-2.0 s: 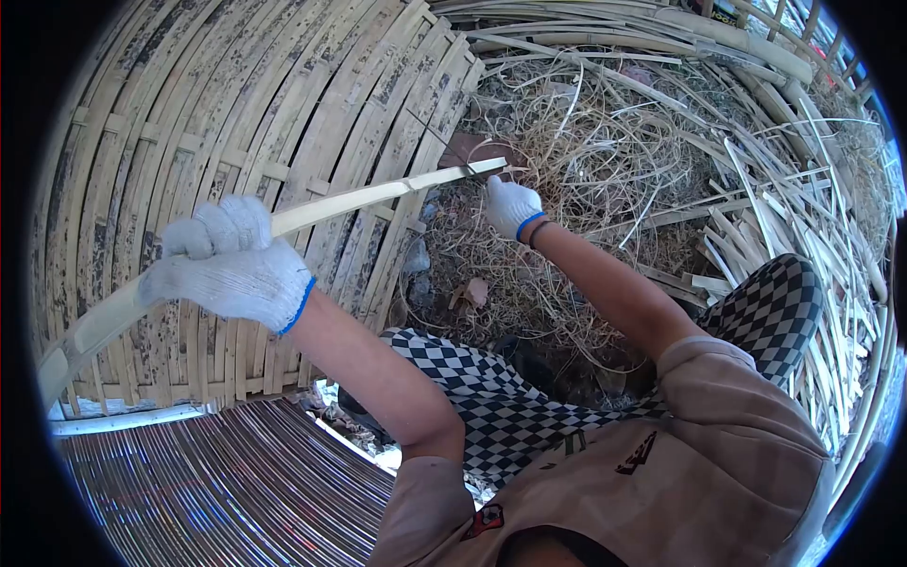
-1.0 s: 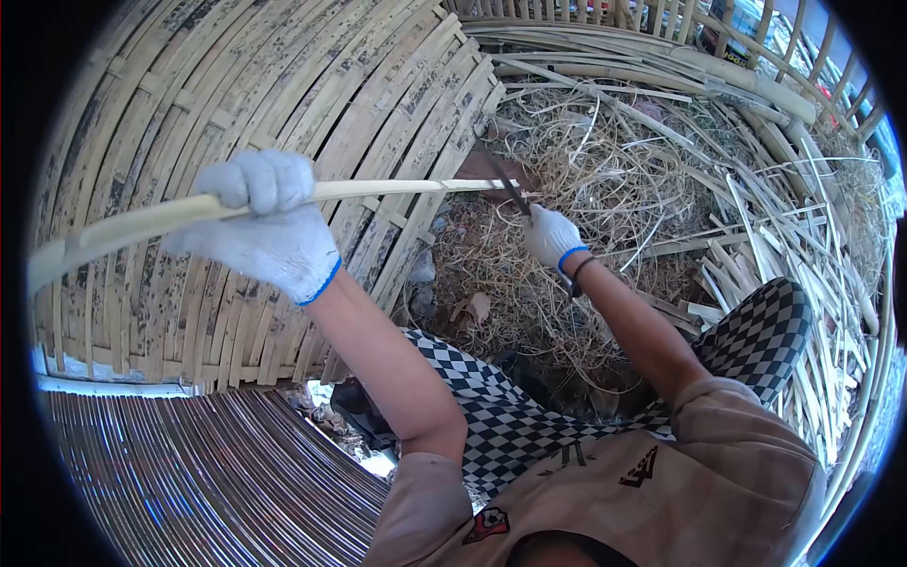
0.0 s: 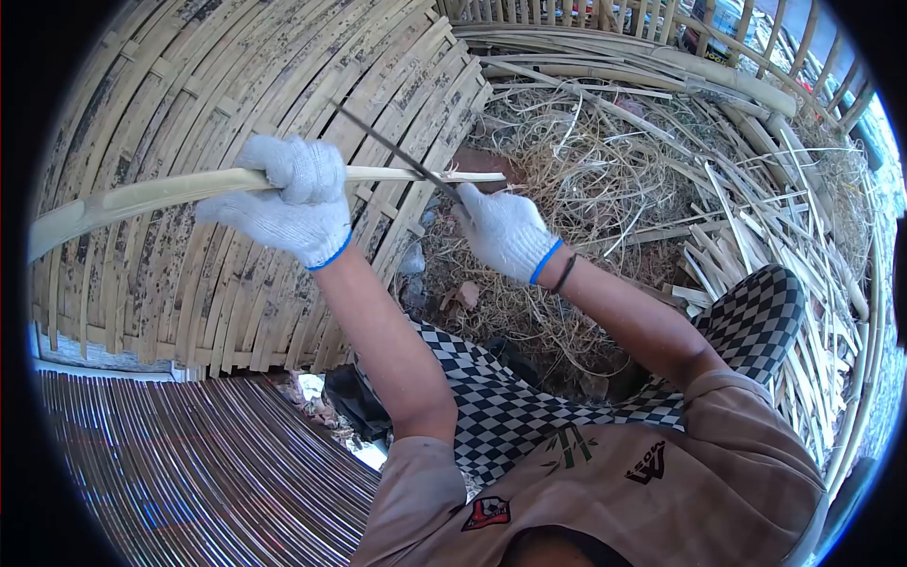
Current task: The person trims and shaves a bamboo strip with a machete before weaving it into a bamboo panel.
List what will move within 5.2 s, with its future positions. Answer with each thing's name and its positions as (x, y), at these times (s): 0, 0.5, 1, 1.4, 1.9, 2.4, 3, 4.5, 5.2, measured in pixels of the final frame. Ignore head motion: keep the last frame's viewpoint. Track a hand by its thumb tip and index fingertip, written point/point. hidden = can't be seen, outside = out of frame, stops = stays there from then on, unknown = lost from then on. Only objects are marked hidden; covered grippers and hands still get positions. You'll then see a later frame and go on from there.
long bamboo strip: (298, 177) (306, 169) (315, 190) (323, 178) (322, 184) (326, 179) (329, 176) (369, 136) (301, 167)
machete: (422, 170) (430, 173) (410, 179) (407, 177) (451, 164) (458, 178) (513, 193) (523, 193) (454, 161)
left hand: (189, 232)/(273, 192) (187, 224)/(277, 186) (178, 255)/(251, 218) (176, 236)/(257, 206) (176, 241)/(255, 210) (172, 241)/(246, 207) (180, 199)/(248, 209) (209, 189)/(315, 137) (202, 209)/(292, 182)
right hand: (462, 214)/(473, 204) (457, 219)/(467, 213) (440, 222)/(449, 215) (454, 224)/(460, 216) (473, 206)/(481, 201) (486, 208)/(492, 204) (518, 216)/(523, 217) (520, 215)/(528, 219) (471, 197)/(481, 196)

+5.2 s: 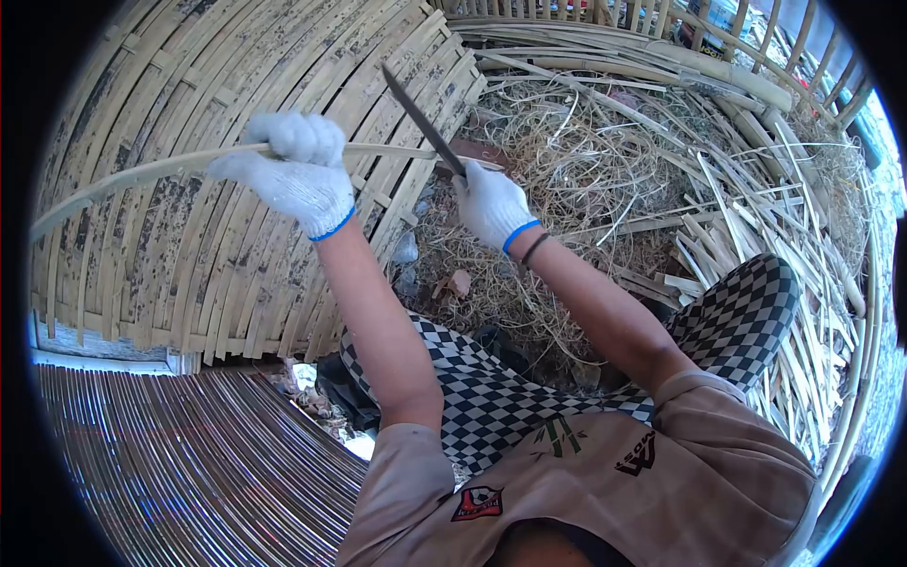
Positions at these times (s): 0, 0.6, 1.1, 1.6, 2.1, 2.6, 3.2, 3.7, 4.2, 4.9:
long bamboo strip: (291, 147) (323, 145) (320, 145) (308, 142) (290, 124) (282, 129) (303, 151) (314, 149) stops
machete: (442, 147) (465, 156) (489, 160) (517, 164) (502, 144) (390, 135) (433, 139) (433, 157) (478, 156) (509, 173)
left hand: (196, 187)/(281, 162) (182, 188)/(255, 169) (181, 188)/(251, 163) (184, 194)/(252, 142) (251, 117)/(298, 100) (229, 122)/(288, 135) (197, 163)/(259, 166) (195, 163)/(256, 168) (192, 157)/(256, 159) (196, 158)/(254, 166)
right hand: (459, 182)/(469, 181) (479, 191)/(488, 189) (503, 189)/(507, 187) (525, 187)/(530, 188) (519, 176)/(526, 185) (429, 182)/(439, 174) (446, 169)/(453, 162) (449, 186)/(459, 183) (481, 179)/(488, 179) (509, 193)/(513, 194)

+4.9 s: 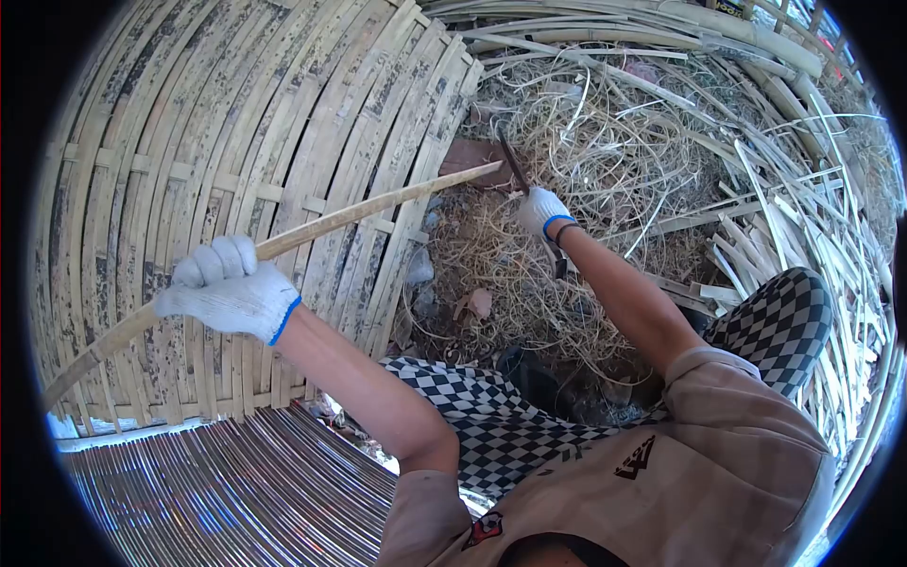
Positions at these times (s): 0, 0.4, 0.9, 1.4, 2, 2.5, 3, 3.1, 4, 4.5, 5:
long bamboo strip: (266, 248) (249, 259) (240, 293) (270, 271) (288, 259) (287, 257) (294, 234) (292, 234) (292, 244) (304, 241) (300, 245)
machete: (520, 177) (531, 194) (439, 247) (428, 214) (433, 199) (432, 202) (494, 179) (521, 177) (509, 181) (484, 179) (497, 174)
left hand: (151, 308)/(209, 295) (161, 273)/(210, 275) (181, 279)/(238, 293) (182, 270)/(239, 293) (179, 280)/(235, 297) (174, 281)/(233, 298) (162, 268)/(229, 288) (161, 266)/(227, 287) (172, 269)/(228, 290) (177, 271)/(235, 304) (184, 269)/(236, 305)
right hand: (522, 201)/(527, 200) (540, 224)/(547, 220) (491, 268)/(493, 250) (464, 244)/(473, 238) (475, 231)/(480, 224) (479, 229)/(488, 227) (514, 202)/(521, 199) (523, 195)/(530, 193) (519, 208)/(526, 205) (508, 199)/(514, 205) (520, 200)/(525, 198)

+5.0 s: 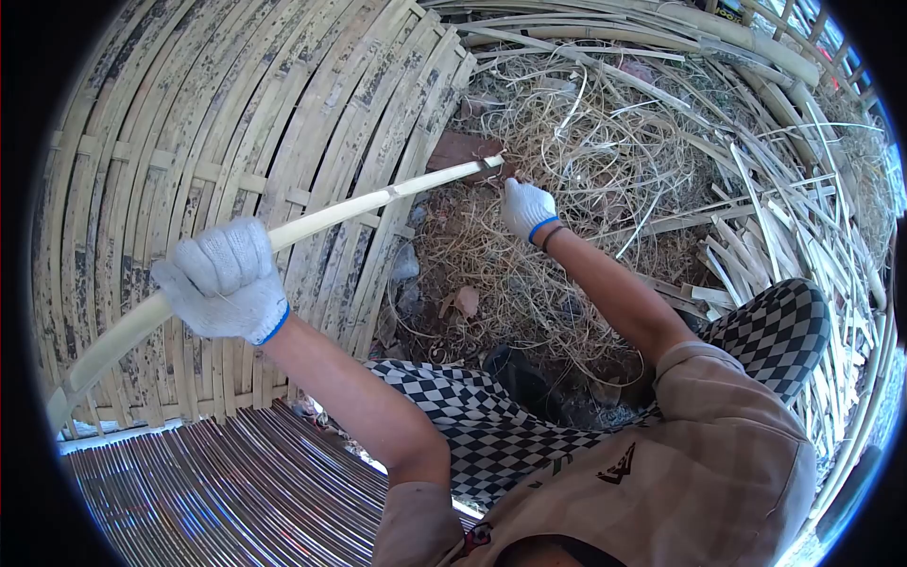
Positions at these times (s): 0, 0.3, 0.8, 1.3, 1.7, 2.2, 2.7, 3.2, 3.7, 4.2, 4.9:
long bamboo strip: (281, 237) (262, 241) (188, 419) (86, 316) (80, 311) (97, 286) (138, 285) (152, 254) (151, 262) (120, 331) (120, 342)
machete: (488, 169) (526, 195) (531, 273) stops
left hand: (157, 261)/(211, 302) (146, 260)/(200, 277) (121, 484)/(120, 450) unknown
right hand: (510, 196)/(516, 195) (521, 215)/(528, 215) (581, 287)/(567, 199) (558, 374)/(556, 340) (525, 418)/(551, 421) (504, 404)/(519, 378) (496, 388)/(520, 372) (496, 388)/(517, 372) (504, 392)/(521, 373) stops

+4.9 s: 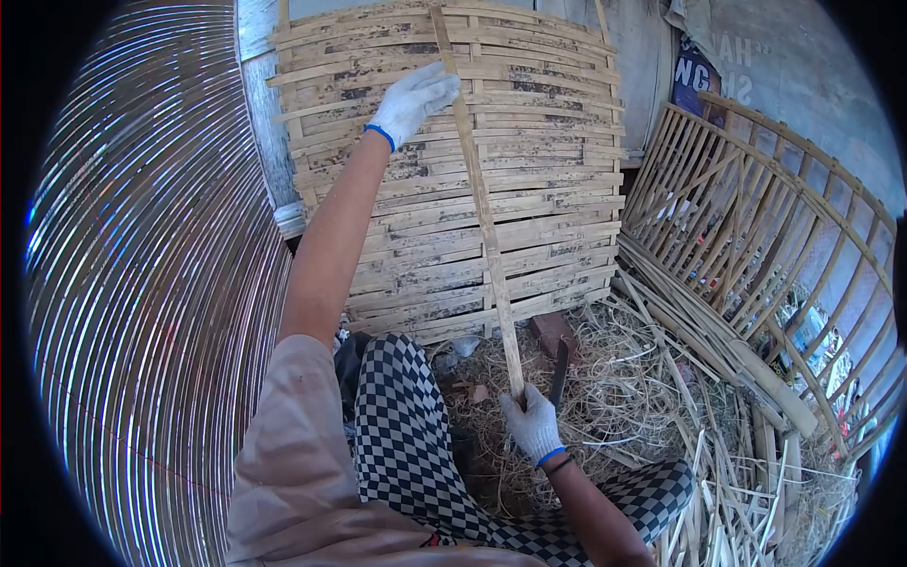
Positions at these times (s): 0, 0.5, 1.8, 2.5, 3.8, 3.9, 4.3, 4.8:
long bamboo strip: (478, 184) (476, 190) (468, 184) (472, 201) (474, 231) (478, 234) (467, 244) (484, 241)
left hand: (446, 85)/(441, 68) (499, 102)/(475, 66) (475, 94)/(459, 65) (472, 99)/(453, 64) (456, 127)/(470, 133) (448, 134)/(475, 140) (454, 174)/(464, 173) (489, 209)/(497, 199)
right hand: (504, 398)/(516, 403) (498, 402)/(504, 405) (503, 388)/(510, 395) (493, 419)/(496, 427) (508, 438)/(511, 441) (506, 444)/(507, 447) (508, 465)/(510, 466) (531, 410)/(537, 410)

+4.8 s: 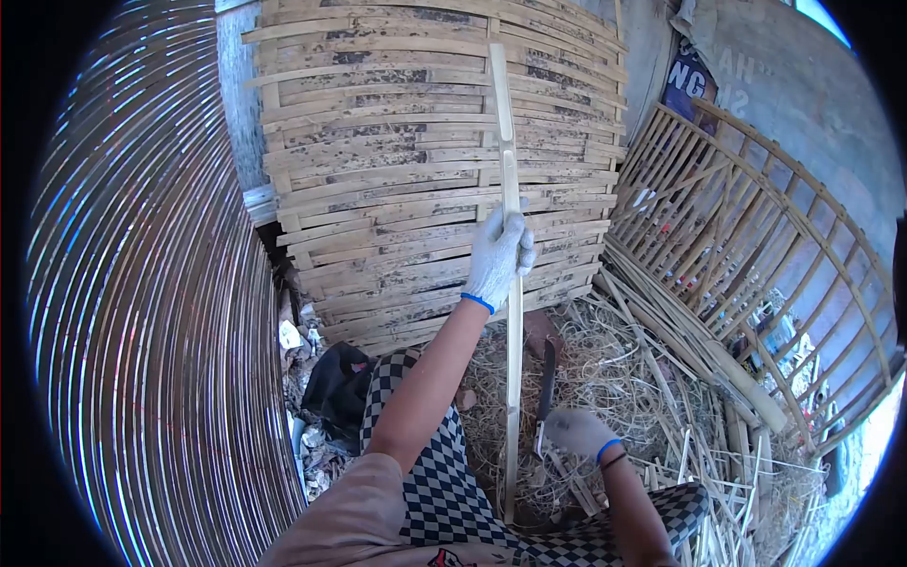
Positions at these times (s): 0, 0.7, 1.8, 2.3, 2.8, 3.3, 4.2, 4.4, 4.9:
long bamboo strip: (513, 255) (595, 250) (600, 255) (588, 256) (586, 253) (605, 251) (572, 265) (481, 253) (532, 253)
left hand: (523, 218)/(529, 206) (603, 258)/(612, 246) (609, 265)/(621, 251) (597, 258)/(610, 251) (596, 259)/(607, 245) (608, 274)/(597, 243) (584, 260)/(586, 268) (477, 184)/(487, 196) (380, 171)/(391, 165)
right hand: (549, 431)/(551, 428) (623, 151)/(621, 148) (654, 84)/(644, 112) (643, 145)/(646, 172) (647, 156)/(653, 173) (628, 128)/(638, 142) (609, 308)/(627, 282) (524, 441)/(533, 419) (559, 438)/(559, 442)

